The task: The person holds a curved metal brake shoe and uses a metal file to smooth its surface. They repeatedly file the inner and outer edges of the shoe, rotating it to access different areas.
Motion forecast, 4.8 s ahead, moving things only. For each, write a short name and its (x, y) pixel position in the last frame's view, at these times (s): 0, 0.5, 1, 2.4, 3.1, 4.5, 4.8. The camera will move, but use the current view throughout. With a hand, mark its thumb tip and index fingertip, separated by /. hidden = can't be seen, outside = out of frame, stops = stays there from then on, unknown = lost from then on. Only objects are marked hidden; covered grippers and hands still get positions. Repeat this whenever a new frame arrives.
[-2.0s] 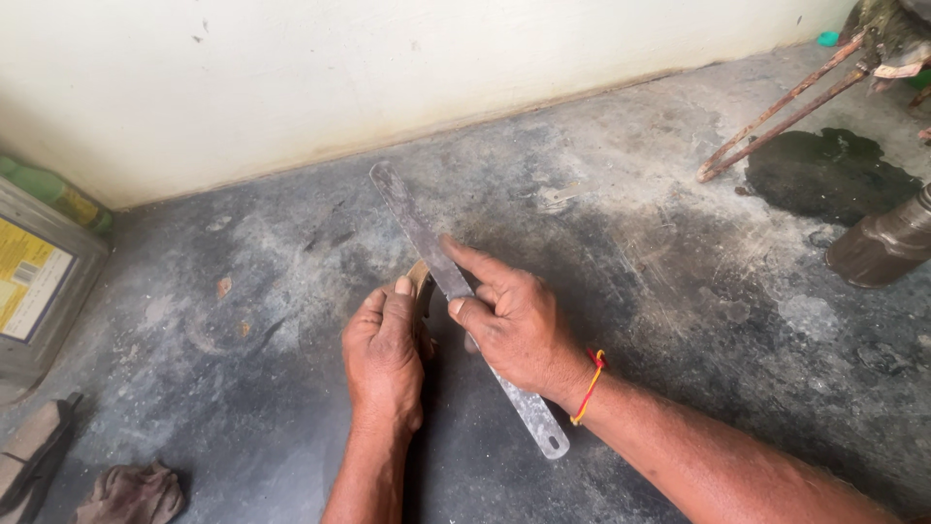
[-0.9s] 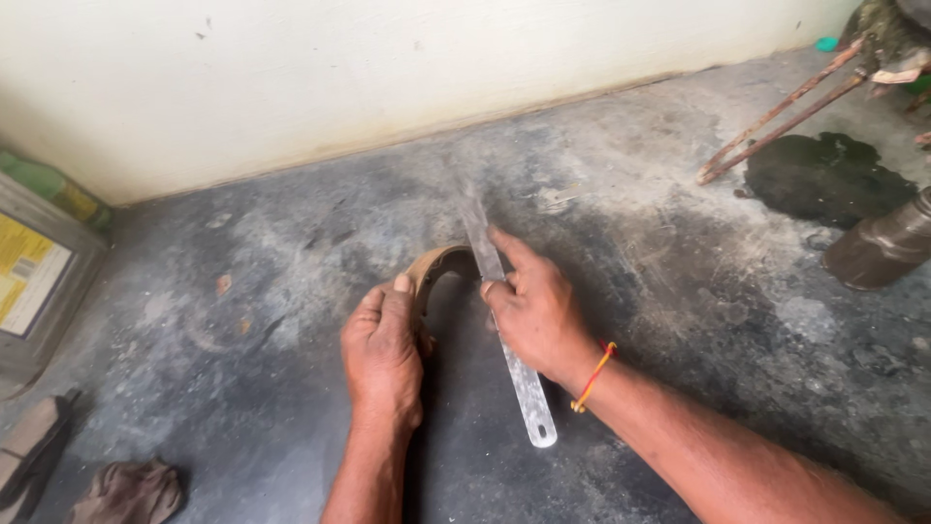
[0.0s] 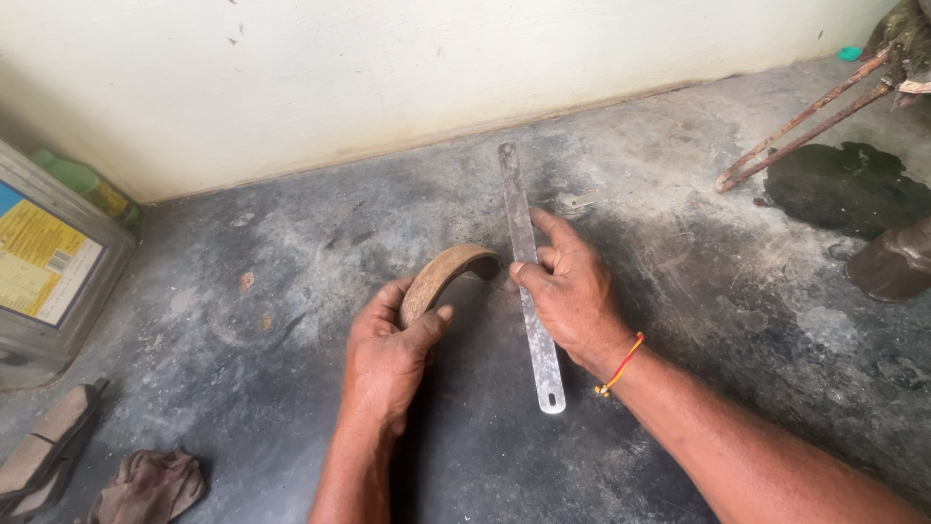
curved metal brake shoe: (441, 271) (459, 303) (444, 302) (420, 298) (431, 306) stops
flat metal file: (528, 277) (531, 281) (524, 290) (511, 295) (508, 294) (492, 274) (495, 265)
left hand: (449, 312)/(433, 281) (423, 343)/(434, 300) (396, 350)/(405, 285) (394, 298)/(380, 287) (408, 311)/(388, 295) (409, 314)/(387, 308) (412, 313)/(392, 308)
right hand: (517, 270)/(537, 213) (519, 269)/(517, 226) (519, 286)/(507, 243) (500, 288)/(483, 247) (498, 287)/(486, 242) (495, 289)/(483, 253) (506, 284)/(497, 249)

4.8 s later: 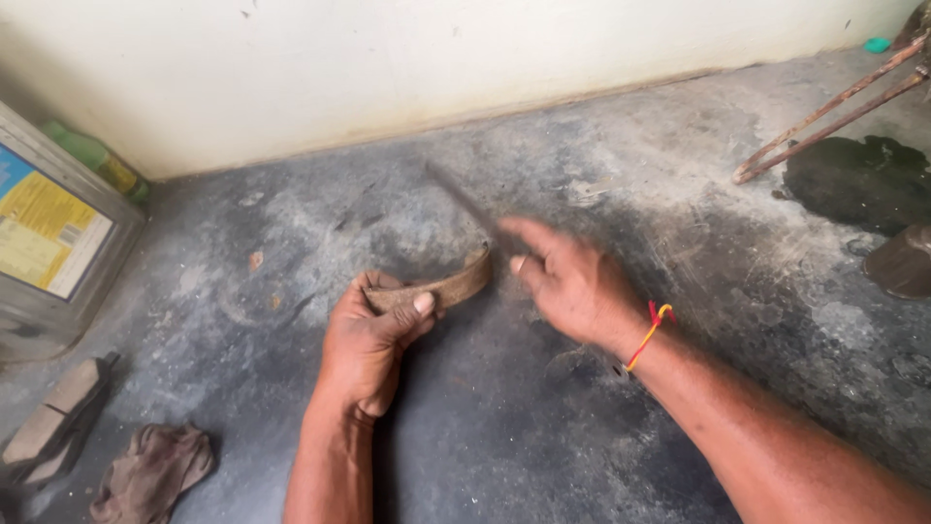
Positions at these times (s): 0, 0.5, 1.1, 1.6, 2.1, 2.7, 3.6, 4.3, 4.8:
curved metal brake shoe: (447, 291) (449, 294) (449, 295) (451, 294) (447, 294) (434, 294) (437, 331) (462, 282) (465, 279)
flat metal file: (509, 249) (519, 247) (515, 259) (495, 259) (486, 256) (445, 284) (470, 313) (541, 272) (534, 281)
left hand: (424, 295)/(404, 289) (423, 297)/(401, 287) (425, 297)/(401, 289) (431, 302)/(405, 291) (437, 301)/(405, 290) (430, 303)/(399, 291) (404, 262)/(438, 261) (466, 313)/(437, 267) (468, 307)/(442, 270)
right hand: (520, 268)/(511, 232) (525, 258)/(514, 220) (517, 270)/(506, 235) (505, 281)/(499, 248) (508, 293)/(505, 260) (448, 310)/(437, 259) (459, 322)/(435, 305) (528, 265)/(530, 230) (523, 277)/(516, 222)

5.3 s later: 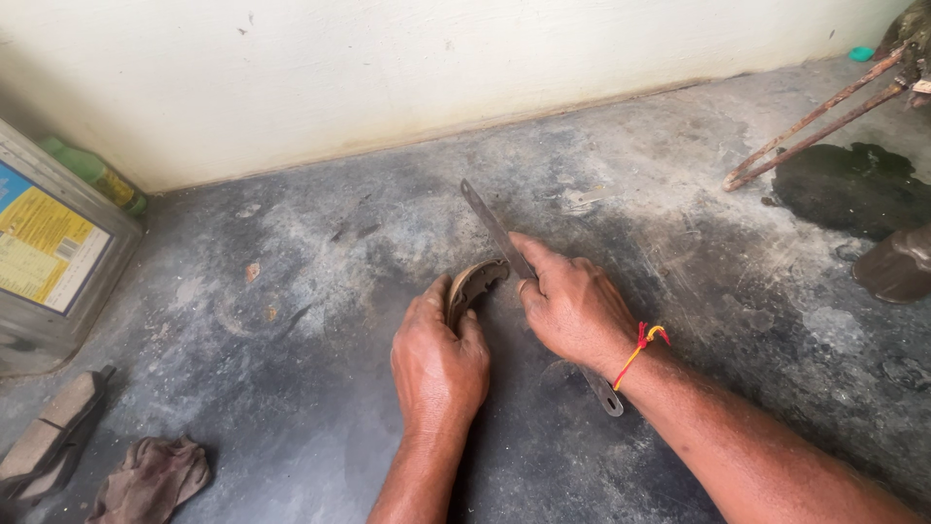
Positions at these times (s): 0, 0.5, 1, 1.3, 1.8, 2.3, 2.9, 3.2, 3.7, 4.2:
flat metal file: (532, 285) (473, 291) (505, 290) (500, 280) (491, 263) (527, 261) (546, 288) (538, 300) (522, 310) (522, 312)
right hand: (529, 285)/(520, 234) (477, 312)/(461, 268) (494, 294)/(485, 247) (489, 309)/(476, 263) (516, 290)/(503, 256) (521, 263)/(512, 219) (529, 259)/(515, 225) (521, 268)/(504, 238) (505, 282)/(501, 239) (502, 279)/(490, 234)

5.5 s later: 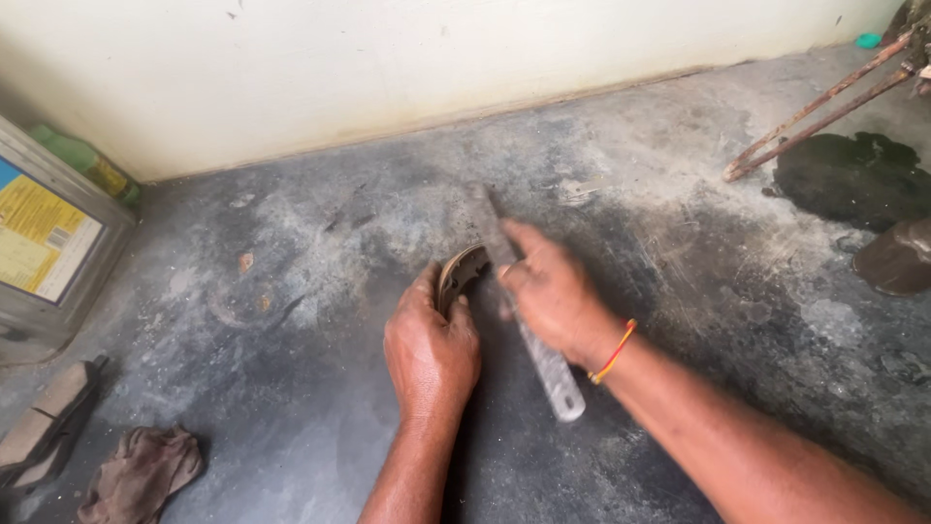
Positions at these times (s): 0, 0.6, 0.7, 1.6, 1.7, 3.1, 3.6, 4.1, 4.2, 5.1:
curved metal brake shoe: (452, 275) (449, 280) (452, 284) (455, 285) (453, 286) (463, 299) (469, 285) (475, 270) (480, 269) (462, 303)
flat metal file: (521, 300) (505, 303) (517, 299) (512, 294) (512, 293) (517, 309) (505, 330) (506, 337) (513, 337) (507, 318)
left hand: (459, 306)/(431, 268) (459, 296)/(435, 260) (460, 302)/(435, 265) (489, 324)/(431, 250) (496, 337)/(428, 251) (482, 359)/(455, 314) (477, 347)/(459, 308) (474, 337)/(451, 316) stops
right hand: (504, 270)/(503, 225) (491, 285)/(480, 232) (497, 281)/(486, 229) (497, 276)/(496, 222) (498, 275)/(498, 222) (496, 296)/(479, 245) (471, 317)/(460, 266) (484, 327)/(457, 279) (490, 321)/(467, 278) (486, 305)/(465, 258)

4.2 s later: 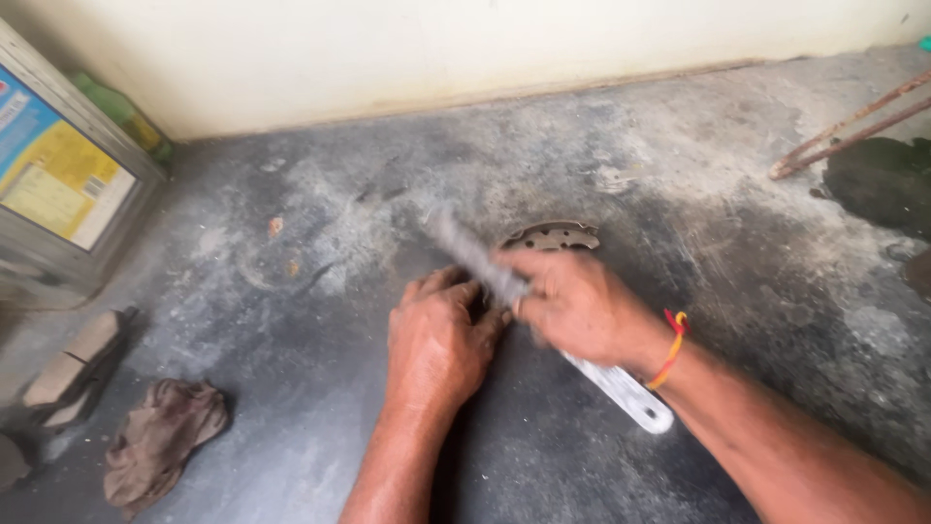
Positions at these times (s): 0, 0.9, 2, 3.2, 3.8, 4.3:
curved metal brake shoe: (516, 243) (495, 277) (505, 262) (514, 258) (508, 276) (508, 264)
flat metal file: (544, 316) (540, 296) (561, 280) (583, 262) (541, 293) (565, 270)
left hand: (502, 314)/(484, 281) (500, 312)/(483, 285) (516, 318)/(474, 296) (518, 321)/(503, 253) (516, 313)/(492, 261) (521, 315)/(493, 262)
right hand: (523, 297)/(500, 252) (520, 281)/(500, 231) (538, 255)/(538, 197) (560, 236)/(566, 186) (526, 280)/(509, 232) (552, 251)/(550, 203)

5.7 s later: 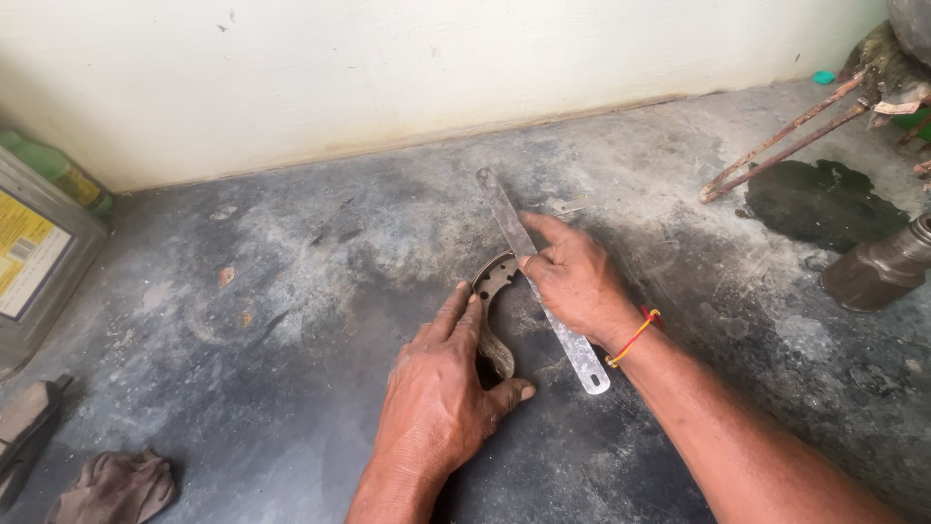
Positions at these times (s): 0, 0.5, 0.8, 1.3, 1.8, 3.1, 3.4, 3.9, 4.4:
curved metal brake shoe: (484, 295) (485, 298) (489, 298) (488, 326) (489, 295) (496, 293) stops
flat metal file: (540, 279) (544, 276) (527, 297) (513, 308) (563, 276) (562, 299) (556, 280) (553, 307) (539, 291)
left hand: (526, 401)/(473, 291) (522, 396)/(472, 290) (524, 395)/(476, 289) (523, 390)/(476, 289) (526, 395)/(475, 292) (555, 404)/(488, 282) (554, 408)/(485, 290) (552, 400)/(486, 280) (554, 408)/(485, 288)
right hand: (527, 262)/(526, 217) (527, 256)/(527, 213) (494, 262)/(493, 243) (500, 289)/(485, 248) (549, 258)/(552, 218) (536, 268)/(530, 227) (538, 255)/(530, 213) (526, 276)/(520, 233) (520, 263)/(508, 216)

